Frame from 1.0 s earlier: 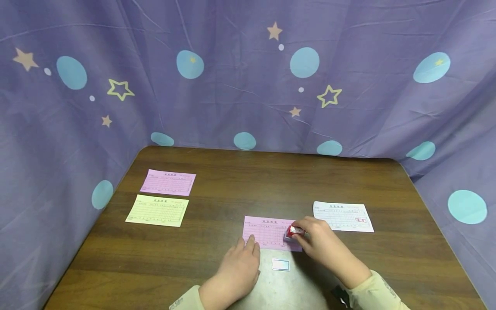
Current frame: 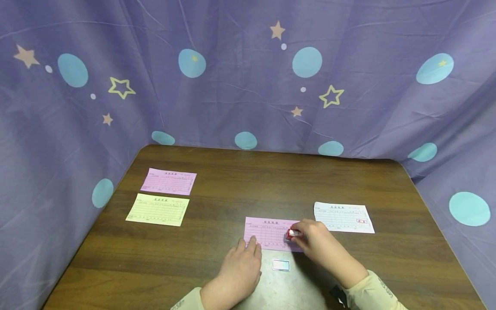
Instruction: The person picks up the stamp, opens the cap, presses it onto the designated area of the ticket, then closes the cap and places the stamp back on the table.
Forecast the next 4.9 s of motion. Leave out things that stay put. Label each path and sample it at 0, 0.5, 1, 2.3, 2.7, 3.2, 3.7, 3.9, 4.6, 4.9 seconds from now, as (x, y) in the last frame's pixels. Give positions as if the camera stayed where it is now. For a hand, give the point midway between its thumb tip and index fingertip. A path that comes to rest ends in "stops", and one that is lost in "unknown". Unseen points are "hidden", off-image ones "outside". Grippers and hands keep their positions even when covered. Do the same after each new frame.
red stamp: (291, 235) (292, 235) (292, 235) (291, 234) (291, 234) (290, 232) (300, 230) (301, 231) (306, 232) (307, 233)
pink paper ticket: (274, 234) (274, 234) (274, 234) (274, 234) (274, 234) (274, 234) (273, 229) (271, 221) (273, 214) (277, 208)
left hand: (253, 259) (256, 259) (255, 260) (256, 260) (255, 260) (253, 257) (250, 251) (249, 245) (248, 241) (253, 234)
right hand: (286, 236) (287, 236) (286, 237) (286, 236) (287, 237) (286, 235) (296, 231) (298, 231) (301, 233) (304, 233)

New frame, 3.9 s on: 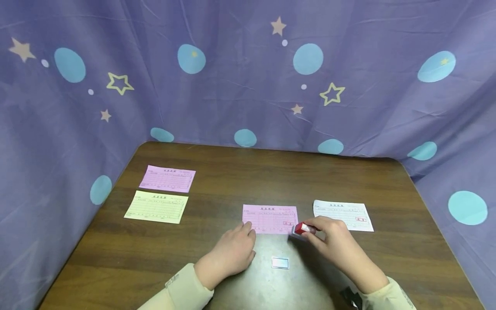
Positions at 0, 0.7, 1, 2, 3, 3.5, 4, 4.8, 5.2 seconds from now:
red stamp: (301, 229) (305, 231) (307, 231) (308, 233) (311, 233) stops
pink paper ticket: (270, 219) (273, 212) (276, 206) (284, 191) (294, 187) (301, 185) (305, 185) (314, 185) (318, 184)
left hand: (248, 243) (248, 239) (252, 232) (260, 217) (268, 210) (275, 206) (279, 206) (287, 206) (291, 205)
right hand: (297, 230) (301, 232) (304, 232) (305, 232) (308, 233) (308, 234) (306, 234) (310, 234) (310, 234)

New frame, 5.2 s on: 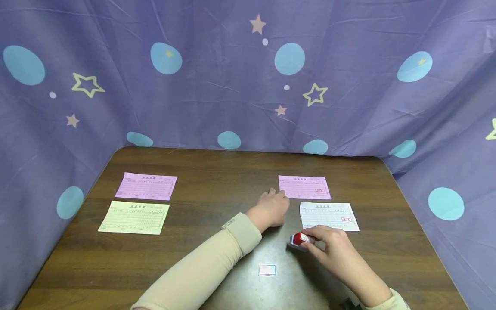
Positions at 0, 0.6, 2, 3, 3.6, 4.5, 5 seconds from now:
pink paper ticket: (304, 187) (308, 188) (314, 187) stops
left hand: (277, 208) (278, 208) (285, 201) (245, 219) (221, 234) (215, 241) (213, 242)

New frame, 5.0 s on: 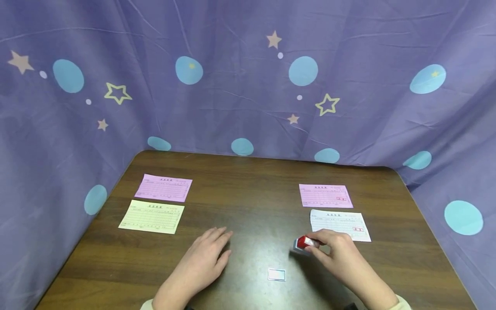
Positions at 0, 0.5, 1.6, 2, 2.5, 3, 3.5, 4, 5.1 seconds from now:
yellow paper ticket: (152, 216) (152, 216) (152, 216) (152, 216) (152, 217) (158, 217) (169, 218) (181, 220) (207, 220)
left hand: (225, 242) (211, 235) (151, 224) (140, 226) (138, 228) (145, 230) (158, 233) (171, 235) (197, 236)

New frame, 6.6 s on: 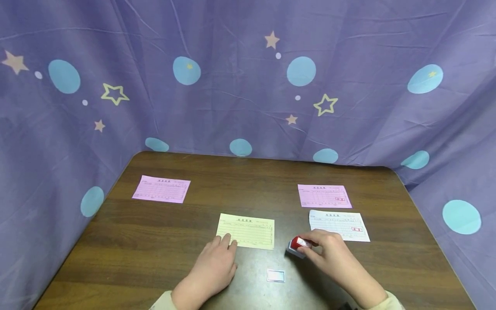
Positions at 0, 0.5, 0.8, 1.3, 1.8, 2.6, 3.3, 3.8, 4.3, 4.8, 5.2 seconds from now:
red stamp: (298, 245) (292, 245) (286, 242) (285, 242) (284, 242) (284, 242) (284, 243) (286, 239) (302, 239) stops
yellow paper ticket: (246, 231) (257, 236) (263, 240) (265, 242) (265, 242) (265, 242) (265, 242) (265, 242) (266, 236) (266, 221) (268, 211)
left hand: (229, 254) (242, 260) (248, 265) (250, 268) (249, 268) (247, 268) (246, 268) (247, 269) (248, 262) (247, 247) (248, 237)
right hand: (292, 245) (286, 245) (281, 243) (279, 243) (278, 243) (278, 243) (278, 244) (282, 240) (296, 240) stops

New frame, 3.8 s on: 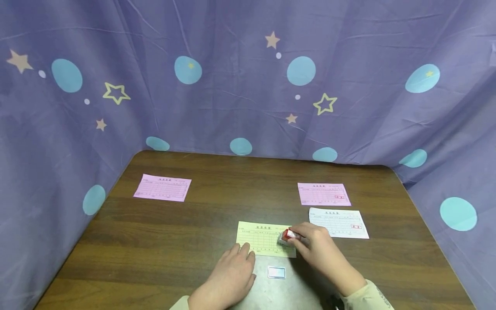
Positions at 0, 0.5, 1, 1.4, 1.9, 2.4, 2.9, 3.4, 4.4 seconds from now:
red stamp: (287, 236) (302, 236) (305, 239) (304, 239) stops
yellow paper ticket: (266, 239) (267, 233) (267, 218) (269, 209) (272, 199) (273, 193) stops
left hand: (248, 266) (249, 259) (248, 244) (249, 235) (254, 222) (255, 217) (256, 215) (257, 211) (257, 251)
right hand: (283, 237) (297, 237) stops

